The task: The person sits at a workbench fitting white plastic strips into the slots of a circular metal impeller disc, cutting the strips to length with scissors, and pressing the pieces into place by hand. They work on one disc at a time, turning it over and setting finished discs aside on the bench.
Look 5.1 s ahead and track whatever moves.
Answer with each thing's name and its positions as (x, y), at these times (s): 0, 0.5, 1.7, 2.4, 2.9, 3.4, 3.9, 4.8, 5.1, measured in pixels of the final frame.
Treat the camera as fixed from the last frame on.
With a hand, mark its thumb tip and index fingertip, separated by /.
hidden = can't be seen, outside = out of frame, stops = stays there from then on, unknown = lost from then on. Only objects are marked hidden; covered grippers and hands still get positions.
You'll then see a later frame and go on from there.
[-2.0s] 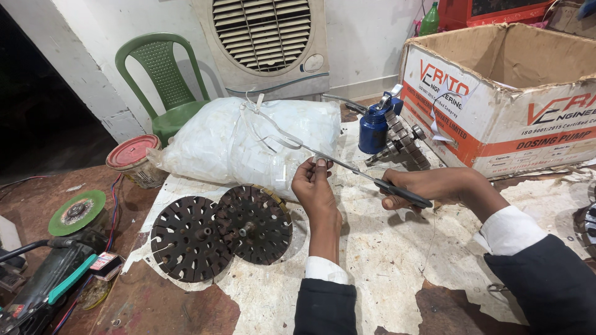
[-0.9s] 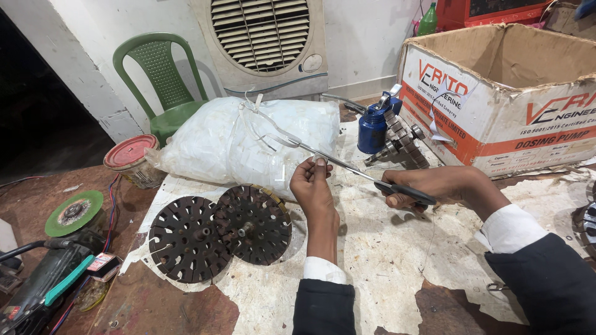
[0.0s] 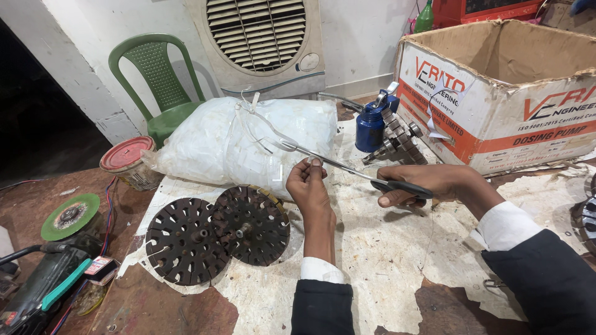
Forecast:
right hand: (379, 203)/(391, 197) (381, 202)/(392, 192) (384, 201)/(389, 197) (384, 202)/(392, 195) (383, 195)/(390, 196) (390, 197)/(394, 199) (388, 201)/(387, 178) (380, 197)/(382, 198) (376, 198)/(377, 186)

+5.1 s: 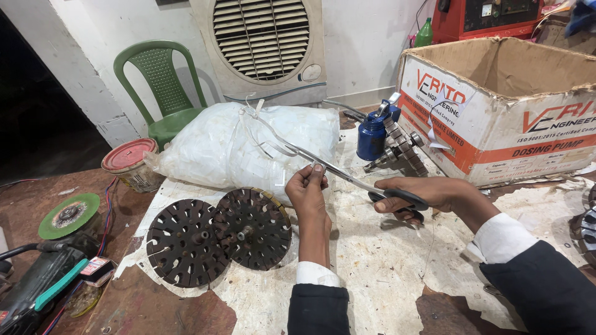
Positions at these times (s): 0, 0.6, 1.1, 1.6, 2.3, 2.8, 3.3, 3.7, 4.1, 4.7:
large black-handled scissors: (353, 181) (351, 180) (347, 179) (356, 137) (348, 173) (351, 171) (356, 169) (357, 177) (361, 181) (361, 181)
small white plastic strip: (315, 165) (314, 165) (315, 164) (313, 165) (316, 165) (309, 168) (311, 163) (331, 163) (349, 162) (358, 168)
left hand: (320, 166)/(317, 167) (320, 166)/(317, 167) (320, 166)/(318, 167) (318, 165)/(317, 163) (322, 167)/(318, 163) (314, 168)/(309, 164) (316, 164)/(311, 161) (340, 163)/(333, 153) (351, 166)/(347, 160) (357, 172)/(355, 165)
right hand: (376, 207)/(376, 195) (374, 206)/(379, 207) (370, 211)/(384, 204) (369, 181)/(369, 178) (368, 216)/(370, 187) (374, 217)/(378, 177) (370, 210)/(383, 171) (385, 195)/(380, 170) (359, 170)/(355, 159) (364, 172)/(365, 169)

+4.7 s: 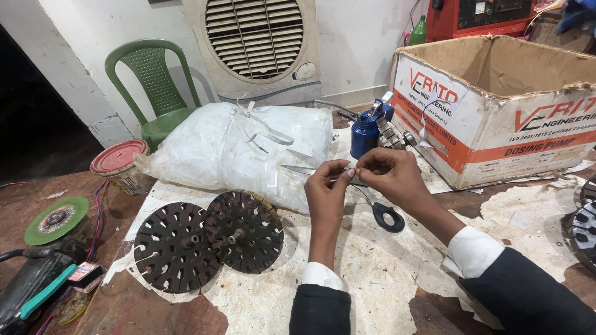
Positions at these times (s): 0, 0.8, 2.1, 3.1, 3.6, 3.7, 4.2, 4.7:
large black-handled scissors: (355, 181) (355, 181) (355, 181) (355, 181) (355, 181) (355, 181) (355, 181) (333, 191)
small white plastic strip: (352, 167) (355, 174) (357, 169) (353, 172) (418, 137) (407, 144) (403, 159) (398, 163)
slotted metal disc with white inserts: (394, 141) (394, 141) (394, 141) (394, 141) (394, 141) (394, 141) (400, 153) (405, 154)
left hand: (352, 171)/(350, 165) (351, 168)/(353, 165) (354, 169)/(354, 165) (351, 170)/(352, 167) (373, 172)/(377, 166) (378, 173)/(379, 165) (378, 174)/(359, 157) (393, 187)/(372, 190)
right hand: (359, 171)/(359, 168) (357, 172)/(361, 169) (362, 169)/(360, 165) (359, 172)/(355, 169) (414, 136)/(414, 133) (411, 142)/(412, 140) (408, 160)/(407, 158) (404, 169)/(401, 163)

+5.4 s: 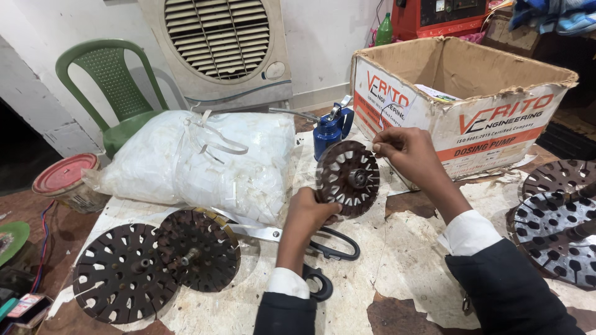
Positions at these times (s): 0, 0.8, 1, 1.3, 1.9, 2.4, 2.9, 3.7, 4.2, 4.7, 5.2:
small white plastic strip: (374, 147) (352, 150) (339, 162) (342, 159) (339, 161) (334, 167) (337, 165) hidden hidden hidden hidden
slotted metal disc with white inserts: (349, 178) (344, 186) (340, 186) (338, 187) (337, 188) (340, 188) (337, 190) (337, 191) (340, 191) (340, 190) (343, 187)
left hand: (338, 210)/(326, 204) (318, 172)/(317, 168) (320, 170)/(318, 166) (326, 170)/(321, 166) (328, 172)/(320, 166) (325, 173)/(320, 167) (346, 170)/(323, 157) (337, 171)/(326, 171) (316, 159)/(324, 167) (317, 158)/(328, 173) (315, 159)/(318, 167)
right hand: (374, 147)/(373, 143) (355, 153)/(357, 150) (345, 162)/(345, 157) (347, 160)/(347, 154) (342, 163)/(341, 154) (340, 163)/(341, 156) (344, 181)/(333, 144) (344, 205)/(325, 146) (336, 160)/(324, 152) (335, 161)/(326, 152) (340, 146)/(339, 134)

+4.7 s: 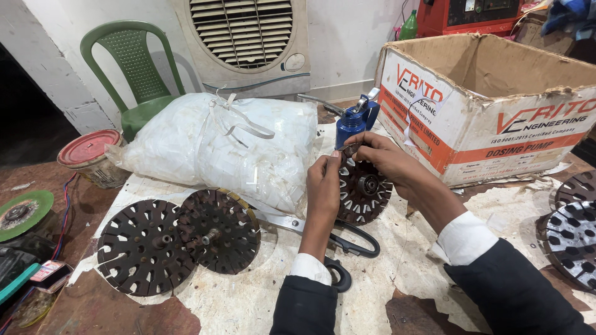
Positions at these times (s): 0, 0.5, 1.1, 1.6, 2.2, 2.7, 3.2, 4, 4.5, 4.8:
large black-handled scissors: (295, 223) (295, 223) (309, 238) (404, 135) (403, 135) (418, 151) (436, 164) (444, 166) (445, 172) (441, 177)
slotted metal disc with white inserts: (361, 184) (364, 181) (365, 175) (365, 175) (371, 170) (370, 170) (365, 174) stops
left hand: (336, 151)/(345, 168) (334, 152)/(335, 161) (310, 142)/(322, 143) (297, 145)/(296, 137) (355, 176)/(343, 154) (354, 178)/(342, 157) (344, 153)/(349, 151) (337, 157)/(345, 152) stops
right hand: (354, 156)/(345, 146) (361, 141)/(361, 129) (315, 245)/(322, 235) (375, 142)/(377, 127) (370, 124)/(375, 117) (374, 126)/(388, 132) (373, 156)/(371, 139) (384, 145)/(383, 149) (378, 156)/(390, 168) (374, 156)/(389, 176)

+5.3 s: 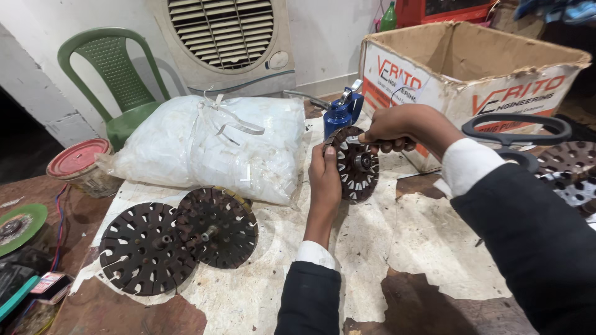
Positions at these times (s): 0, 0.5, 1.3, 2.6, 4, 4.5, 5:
large black-handled scissors: (433, 138) (433, 137) (433, 139) (429, 124) (436, 198) stops
right hand: (360, 141)/(377, 152) (357, 139)/(376, 147) (356, 140)/(376, 147) (360, 138)/(376, 143) (352, 139)/(356, 136) stops

